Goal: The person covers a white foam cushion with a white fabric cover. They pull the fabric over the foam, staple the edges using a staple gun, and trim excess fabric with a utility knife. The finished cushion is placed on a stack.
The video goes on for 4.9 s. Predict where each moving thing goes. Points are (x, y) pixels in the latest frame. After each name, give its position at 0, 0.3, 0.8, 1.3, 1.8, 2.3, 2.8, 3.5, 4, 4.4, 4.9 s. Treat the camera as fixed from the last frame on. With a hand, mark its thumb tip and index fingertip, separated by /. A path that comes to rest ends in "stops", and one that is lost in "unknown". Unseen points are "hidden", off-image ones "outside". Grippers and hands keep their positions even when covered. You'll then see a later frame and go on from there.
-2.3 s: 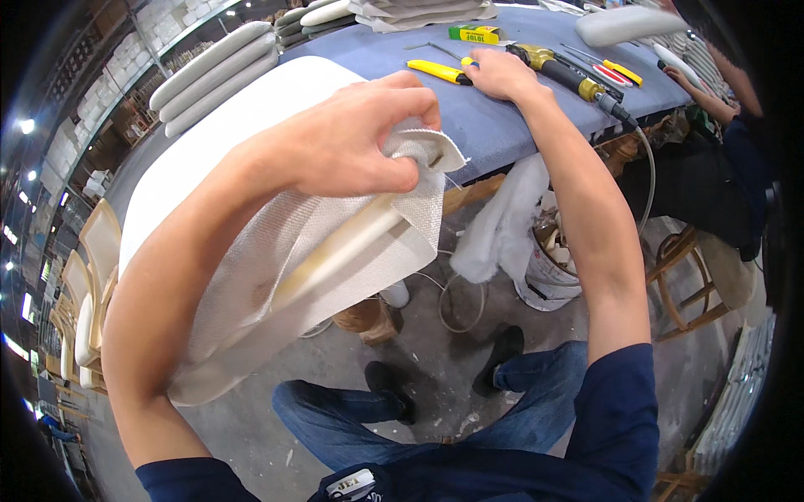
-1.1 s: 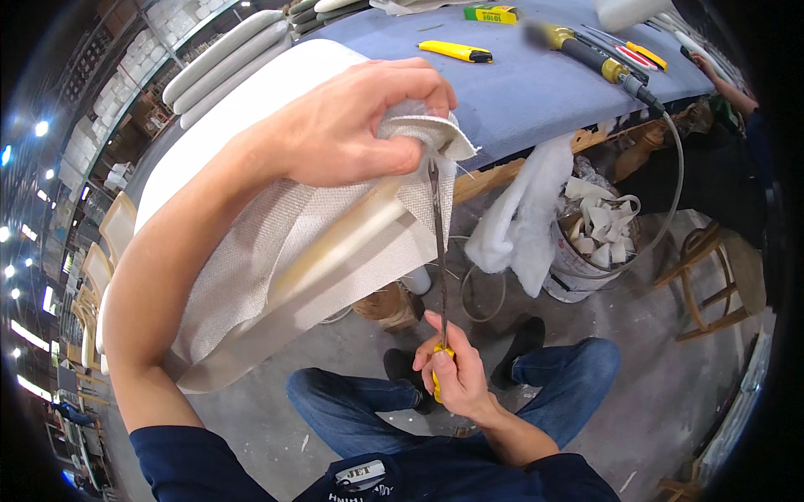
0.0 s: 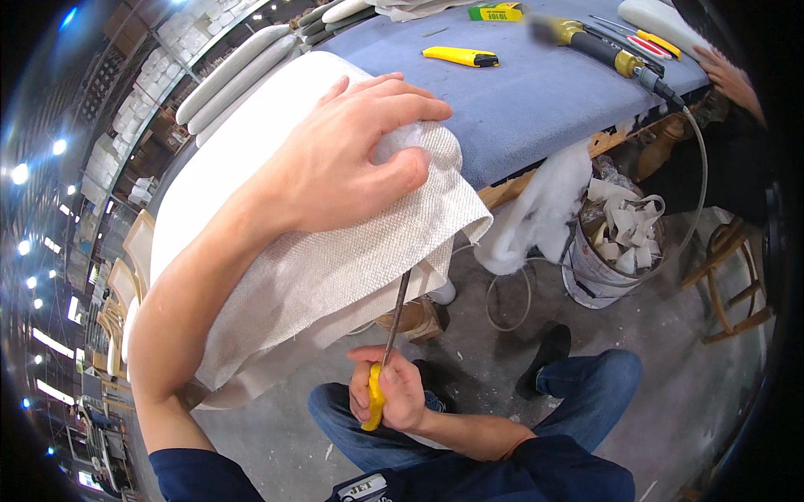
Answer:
long yellow-handled screwdriver: (383, 361) (360, 360) (334, 358) (303, 371) (288, 368) (283, 367) (269, 367) (278, 362) (306, 355) (296, 350) (292, 357)
left hand: (406, 154)/(433, 109) (406, 163)/(438, 116) (428, 116)/(438, 121) (436, 125)/(442, 128) (429, 122)/(439, 133) (438, 124)/(445, 129) (432, 123)/(439, 133) (425, 133)/(437, 138) (435, 121)/(445, 131) (429, 123)/(440, 131) (408, 106)/(440, 109)
right hand: (383, 371)/(347, 353) (359, 371)/(326, 345) (312, 339)/(298, 368) (296, 329)/(285, 346) (296, 324)/(275, 352) (293, 319)/(279, 345) (286, 335)/(264, 338) (290, 317)/(278, 332) (269, 352)/(263, 372) (246, 338)/(263, 379) (247, 350)/(264, 385)

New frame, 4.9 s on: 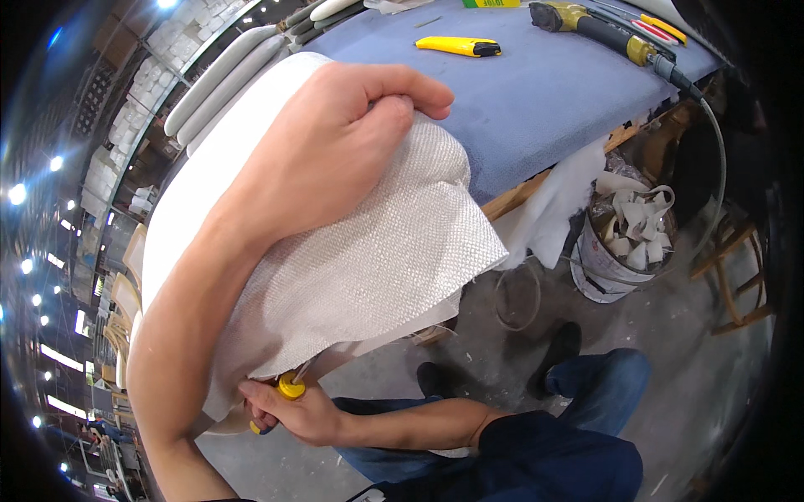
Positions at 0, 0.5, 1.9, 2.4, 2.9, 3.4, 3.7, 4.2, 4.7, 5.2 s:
cushion in white fabric cover: (308, 236) (307, 238) (298, 226) (298, 226) (298, 226) (283, 226) (335, 198) (329, 197) (320, 226) (318, 218)
long yellow-handled screwdriver: (291, 385) (303, 388) (418, 439) (484, 432) (687, 219) (531, 32) hidden hidden hidden hidden
small wad of white batting: hidden hidden hidden (364, 447) (232, 435) (228, 439) (224, 443) (215, 450) hidden hidden
left hand: (397, 109)/(435, 108) (398, 116)/(434, 120) (315, 44)/(367, 18) (373, 442)/(379, 422) (208, 429)/(198, 406) (146, 385)/(146, 337) (260, 441)/(166, 375) (263, 447)/(186, 437) (158, 429)/(180, 421) (162, 413)/(178, 402)
right hand: (243, 381)/(265, 415) (253, 391)/(272, 422) (380, 443)/(387, 452) (459, 423)/(461, 436) (659, 219)/(685, 152) (539, 42)/(528, 22) outside (330, 483)/(272, 451) (266, 448)/(233, 449) (229, 434)/(207, 425)

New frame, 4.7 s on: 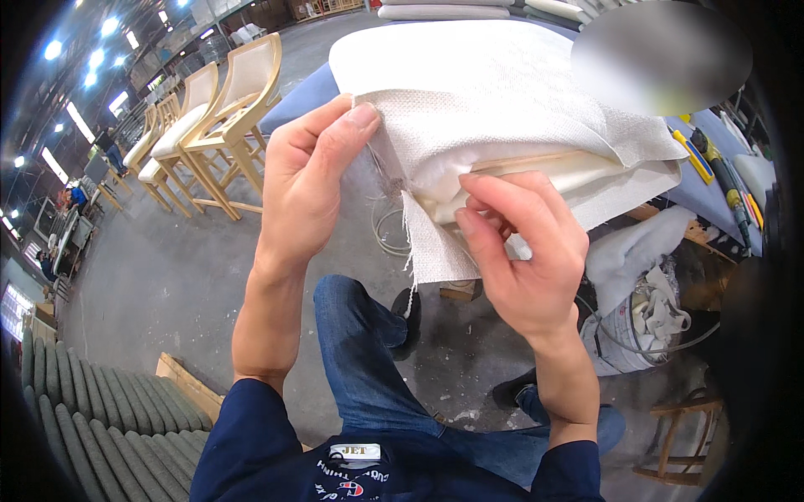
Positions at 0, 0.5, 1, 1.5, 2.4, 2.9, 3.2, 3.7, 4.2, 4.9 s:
cushion in white fabric cover: (502, 132) (500, 125) (498, 128) (502, 128) (542, 109) (515, 126) (523, 132) stops
large yellow utility knife: (692, 156) (692, 156) (692, 156) (692, 156) (708, 161) (716, 164) (644, 263) (475, 283) (477, 284) (452, 283)
small wad of white batting: hidden hidden hidden (329, 188) (415, 174) (456, 169) (454, 151) (442, 141) (448, 144) (452, 143)
left hand: (360, 108)/(387, 126) (377, 104)/(385, 117) (412, 181)/(420, 117) (390, 194)/(415, 181) (440, 194)/(447, 173) (441, 171)/(435, 156) (445, 164)/(448, 155) (456, 176)/(435, 160) (454, 180)/(434, 166) (462, 183)/(440, 166)
right hand: (470, 208)/(472, 176) (439, 173)/(468, 140) (434, 195)/(458, 172) (436, 220)/(454, 196) (669, 116)/(671, 117) (716, 187)/(716, 157) (625, 293)/(654, 212) (441, 315)/(465, 265) (460, 311)/(469, 271) (440, 303)/(453, 256)

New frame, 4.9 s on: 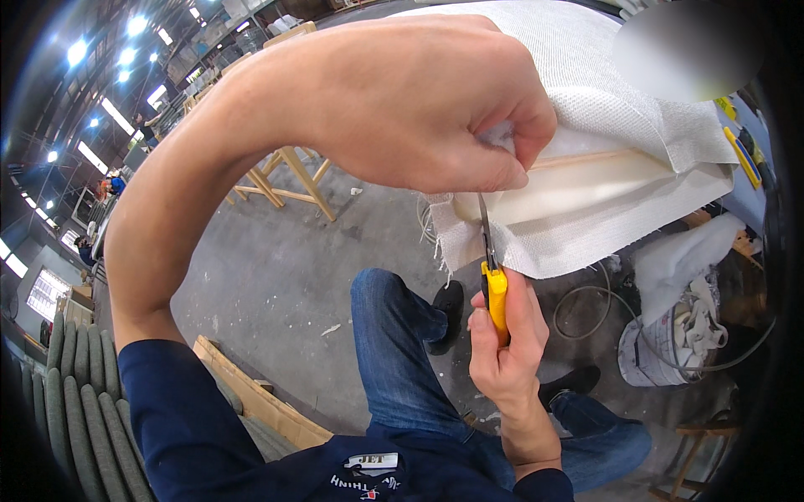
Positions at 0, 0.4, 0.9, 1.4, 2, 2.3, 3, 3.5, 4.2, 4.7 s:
cushion in white fabric cover: (572, 125) (565, 127) (567, 128) (574, 124) (581, 132) (585, 131) (585, 153) stops
large yellow utility knife: (495, 286) (492, 288) (484, 284) (481, 277) (484, 277) (484, 279) (509, 314) (540, 324) (591, 380) (702, 353)
small wad of white batting: (499, 134) (497, 136) (498, 137) (492, 128) (489, 140) (486, 148) (448, 166) (525, 141) (455, 307) (441, 334)
small white foam scrap: hidden hidden hidden hidden hidden hidden (495, 189) (615, 204) (577, 380) (706, 333)
left hand: (511, 181)/(486, 161) (504, 177)/(482, 165) (508, 169)/(484, 166) (515, 175)/(495, 168) (517, 183)/(496, 167) (485, 190)/(476, 160) (481, 240)/(474, 190) (561, 194)/(599, 168) (566, 377)/(589, 358) (459, 306)/(468, 299)
right hand: (481, 309)/(498, 258) (479, 311)/(497, 259) (476, 306)/(489, 256) (471, 300)/(484, 248) (472, 289)/(483, 249) (475, 294)/(486, 249) (488, 338)/(508, 291) (521, 345)/(555, 297) (561, 382)/(578, 363) (703, 328)/(699, 337)

